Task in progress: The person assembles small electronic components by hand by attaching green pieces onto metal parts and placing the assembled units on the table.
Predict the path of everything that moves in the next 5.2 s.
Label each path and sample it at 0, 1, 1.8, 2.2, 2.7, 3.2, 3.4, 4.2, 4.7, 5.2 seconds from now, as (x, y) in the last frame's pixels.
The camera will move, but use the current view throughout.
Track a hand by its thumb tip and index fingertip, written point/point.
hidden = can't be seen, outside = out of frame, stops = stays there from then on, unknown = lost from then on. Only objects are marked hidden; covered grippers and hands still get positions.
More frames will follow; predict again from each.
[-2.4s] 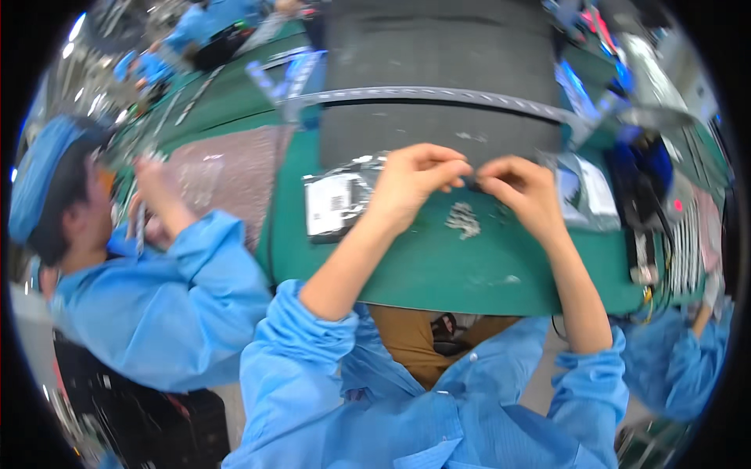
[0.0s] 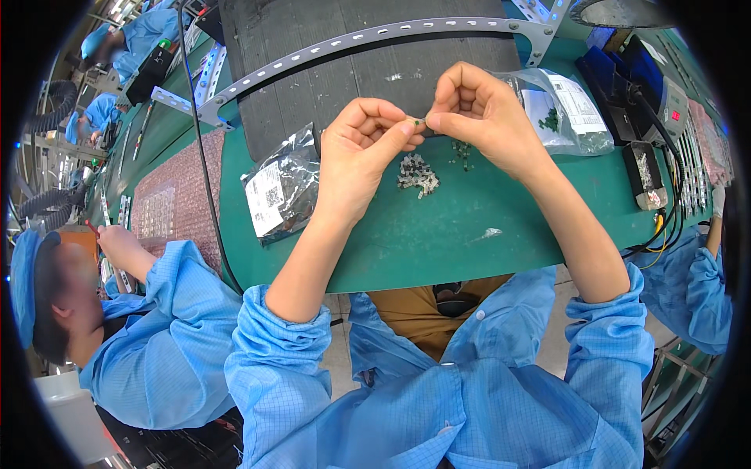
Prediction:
small metal component: (424, 122) (418, 130) (419, 130) (419, 130) (422, 129) (423, 139) (423, 143) hidden hidden hidden
right hand: (432, 120)/(442, 104) (425, 123)/(424, 125) (423, 138)/(428, 140) (427, 127)/(428, 127) (426, 120)/(427, 123) (420, 126)/(425, 132) (422, 128)/(423, 134) (457, 138)/(456, 131) (429, 161)/(429, 151) (431, 157)/(430, 147)

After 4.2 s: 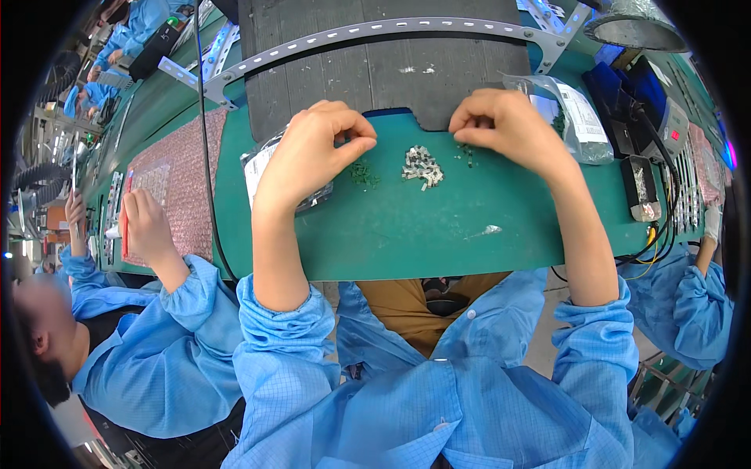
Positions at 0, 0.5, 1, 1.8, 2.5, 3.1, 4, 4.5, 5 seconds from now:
tiny green circuit board: hidden hidden hidden (406, 124) hidden hidden hidden hidden (419, 115)
left hand: (367, 143)/(365, 137) (363, 168)/(364, 159) (368, 156)/(365, 149) (396, 129)/(397, 118) (395, 122)/(394, 111) (362, 106)/(359, 98) (388, 130)/(390, 122) (399, 121)/(400, 113) (414, 116)/(412, 105)
right hand: (464, 136)/(463, 129) (433, 155)/(434, 145) (436, 151)/(436, 141) (424, 148)/(429, 140) (433, 144)/(417, 130) (405, 110)/(406, 102) (425, 112)/(421, 103) (432, 108)/(431, 100) (439, 109)/(444, 95)

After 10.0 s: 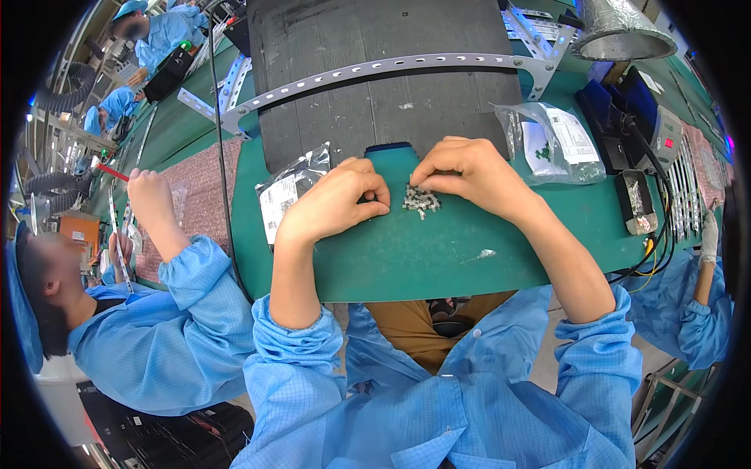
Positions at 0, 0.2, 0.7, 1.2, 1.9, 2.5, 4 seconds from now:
small metal component: hidden (413, 170) (426, 156) (427, 156) (427, 152) (428, 148) (427, 157)
left hand: (380, 212)/(382, 200) (380, 207)/(380, 195) (408, 163)/(405, 154) (409, 157)/(414, 145) (415, 159)/(416, 143) (415, 155)/(414, 141) (417, 160)/(406, 151)
right hand: (429, 189)/(422, 181) (431, 173)/(422, 167) (436, 157)/(431, 151) (437, 156)/(433, 149) stops

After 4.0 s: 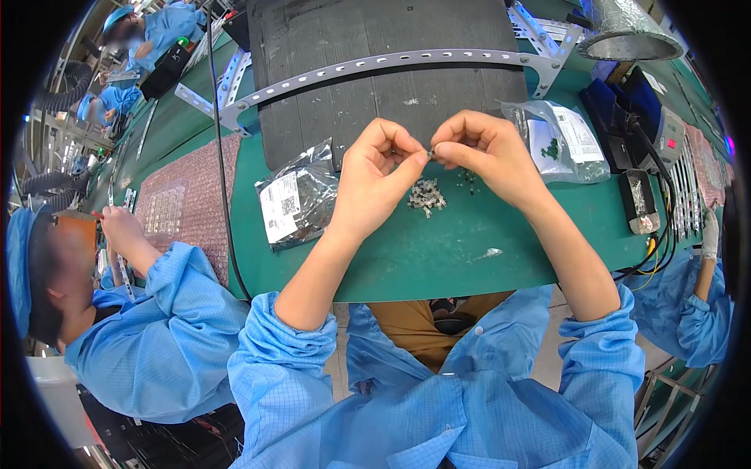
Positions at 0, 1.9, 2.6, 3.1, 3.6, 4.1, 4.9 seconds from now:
left hand: (422, 156)/(411, 147) (386, 212)/(387, 204) (388, 203)/(387, 196) (387, 211)/(388, 205) (399, 204)/(399, 195) (405, 209)/(404, 201) (417, 218)/(414, 208)
right hand: (442, 147)/(440, 143) (427, 198)/(425, 190) (441, 170)/(437, 160) (441, 167)/(438, 156) stops

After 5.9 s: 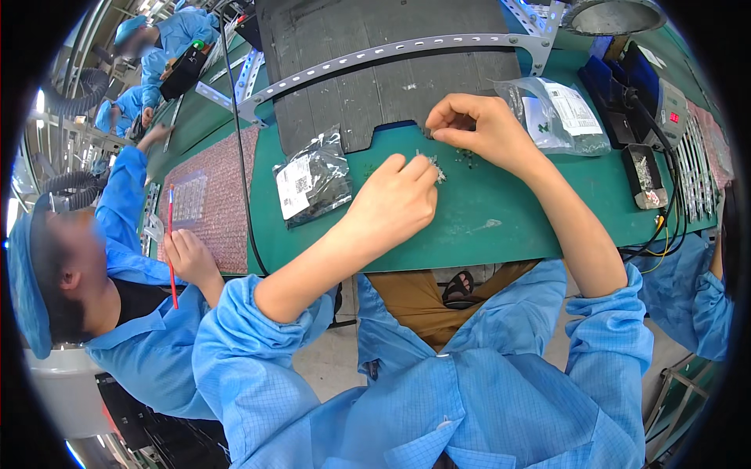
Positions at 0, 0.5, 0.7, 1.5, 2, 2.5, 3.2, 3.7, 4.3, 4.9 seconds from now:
tiny green circuit board: hidden hidden (417, 127) (428, 126) (431, 125) (432, 126) (433, 127) (427, 127) (430, 131) hidden
left hand: (416, 200)/(412, 198) (404, 144)/(399, 141) (405, 124)/(401, 124) (421, 126)/(415, 115) (424, 127)/(412, 121) unknown
right hand: (441, 134)/(436, 124) (443, 127)/(437, 119) (441, 126)/(436, 121) (446, 122)/(443, 115) (444, 124)/(446, 110) unknown

